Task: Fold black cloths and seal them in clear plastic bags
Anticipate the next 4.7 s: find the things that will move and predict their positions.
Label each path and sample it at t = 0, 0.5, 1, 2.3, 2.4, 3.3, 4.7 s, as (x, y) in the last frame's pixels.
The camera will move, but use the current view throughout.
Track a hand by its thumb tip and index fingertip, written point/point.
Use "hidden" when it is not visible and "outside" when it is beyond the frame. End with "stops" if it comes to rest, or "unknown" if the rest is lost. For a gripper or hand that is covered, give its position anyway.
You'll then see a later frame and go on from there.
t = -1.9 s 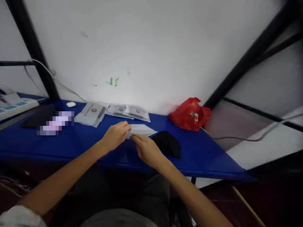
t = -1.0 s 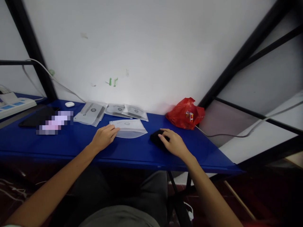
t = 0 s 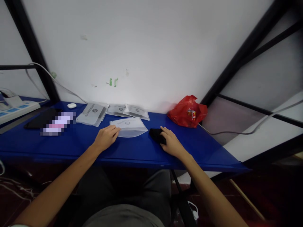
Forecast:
frosted plastic zip bag: (129, 127) (128, 126) (124, 124) (132, 120) (131, 121) (133, 127) (130, 128)
black cloth: (158, 136) (157, 135) (151, 131) (134, 128) (133, 130) (132, 135) hidden
left hand: (117, 131)/(120, 131) (119, 129)/(119, 130) (118, 130)/(117, 131) (127, 125)/(130, 128) (128, 125)/(130, 128) (129, 134)/(132, 133) (123, 141)/(127, 138)
right hand: (163, 143)/(158, 135) (166, 141)/(156, 131) (160, 139)/(149, 125) (142, 131)/(135, 123) (139, 132)/(134, 125) (132, 133)/(127, 127) (137, 143)/(134, 139)

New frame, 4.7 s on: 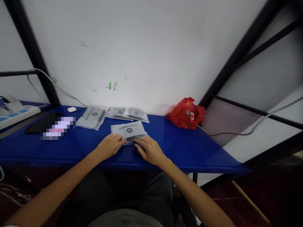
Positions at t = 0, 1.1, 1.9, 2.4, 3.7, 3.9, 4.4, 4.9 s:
left hand: (122, 143)/(126, 141) (120, 129)/(119, 129) (125, 135)/(127, 137) (114, 130)/(116, 133) (112, 135)/(112, 127) (112, 141)/(110, 134) stops
right hand: (136, 146)/(133, 142) (133, 135)/(131, 135) (128, 136)/(126, 136) (138, 135)/(135, 136) (149, 139)/(148, 133) (149, 142)/(149, 135) stops

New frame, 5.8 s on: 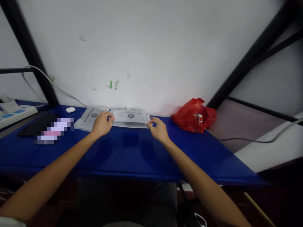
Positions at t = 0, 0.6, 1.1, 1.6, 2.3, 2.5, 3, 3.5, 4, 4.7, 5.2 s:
frosted plastic zip bag: (130, 118) (126, 110) (129, 112) (123, 111) stops
frosted plastic zip bag: (89, 119) (89, 119) (89, 119) (89, 119) (89, 119) (89, 119) (89, 119) (90, 118) (89, 120) (88, 120) (88, 128)
left hand: (112, 117)/(113, 119) (113, 109)/(113, 111) (128, 114)/(126, 108) (125, 126)/(125, 120) (121, 133)/(124, 132) (121, 133)/(124, 132) (119, 132)/(122, 131) (101, 127)/(99, 124) (99, 127)/(99, 126) (97, 131)/(98, 127) (103, 139)/(101, 139)
right hand: (148, 123)/(148, 125) (139, 113)/(139, 115) (135, 117)/(131, 111) (138, 131)/(136, 128) (139, 139)/(137, 135) stops

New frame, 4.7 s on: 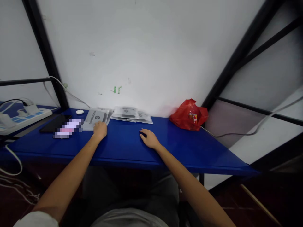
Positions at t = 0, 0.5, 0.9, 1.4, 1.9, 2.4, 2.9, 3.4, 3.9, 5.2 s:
frosted plastic zip bag: (96, 119) (96, 125) (99, 132) (122, 143) (122, 134) (121, 128) (119, 128) (121, 128) (124, 129) (129, 136)
left hand: (104, 129)/(104, 126) (110, 135)/(107, 135) (106, 124)/(100, 121) (130, 141)/(132, 137) (128, 140)/(129, 134) (126, 135)/(128, 136) (132, 137)/(133, 137) (133, 137)/(132, 138) (124, 136)/(125, 137) (130, 130)/(130, 130)
right hand: (140, 135)/(139, 131) (141, 135)/(139, 131) (141, 135)/(139, 131) (143, 130)/(140, 128) (138, 134)/(136, 136) (140, 136)/(136, 134) (136, 135)/(133, 137) (137, 136)/(133, 137) (142, 136)/(139, 137) (141, 138)/(140, 135)

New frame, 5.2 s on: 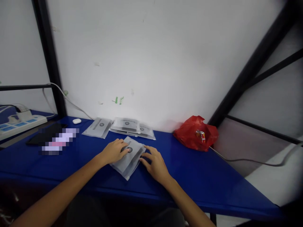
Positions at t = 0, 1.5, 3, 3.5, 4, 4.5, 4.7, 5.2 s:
frosted plastic zip bag: (127, 156) hidden (85, 152) stops
black cloth: hidden (140, 154) (136, 150) (136, 150) (137, 149) (129, 150) (132, 152) (135, 162)
right hand: (141, 159)/(139, 155) (144, 160)/(145, 162) (153, 154)/(154, 149) (154, 154)/(154, 149) (154, 154)/(154, 149) (154, 154)/(153, 149) (154, 154)/(154, 149) (156, 151)/(154, 148)

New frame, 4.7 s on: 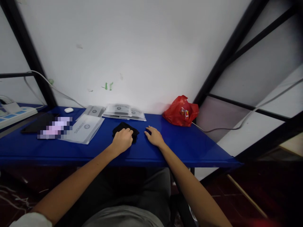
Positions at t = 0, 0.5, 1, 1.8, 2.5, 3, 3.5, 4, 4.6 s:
black cloth: (125, 132) (129, 139) (128, 133) (131, 138) (131, 137) (130, 130) (130, 133) (129, 130) (132, 133)
left hand: (131, 135)/(132, 135) (120, 130)/(116, 129) (107, 123)/(106, 120) (113, 131)/(114, 132) (112, 129)/(112, 130) (111, 126)/(110, 124) (117, 135)/(116, 131) (113, 126)/(112, 125) (122, 135)/(119, 127)
right hand: (145, 132)/(145, 128) (146, 128)/(144, 127) (149, 140)/(145, 135) (147, 135)/(146, 135) (147, 133)/(147, 132) (149, 131)/(151, 133) (142, 138)/(142, 130) (148, 130)/(147, 130) (147, 132)/(149, 128)

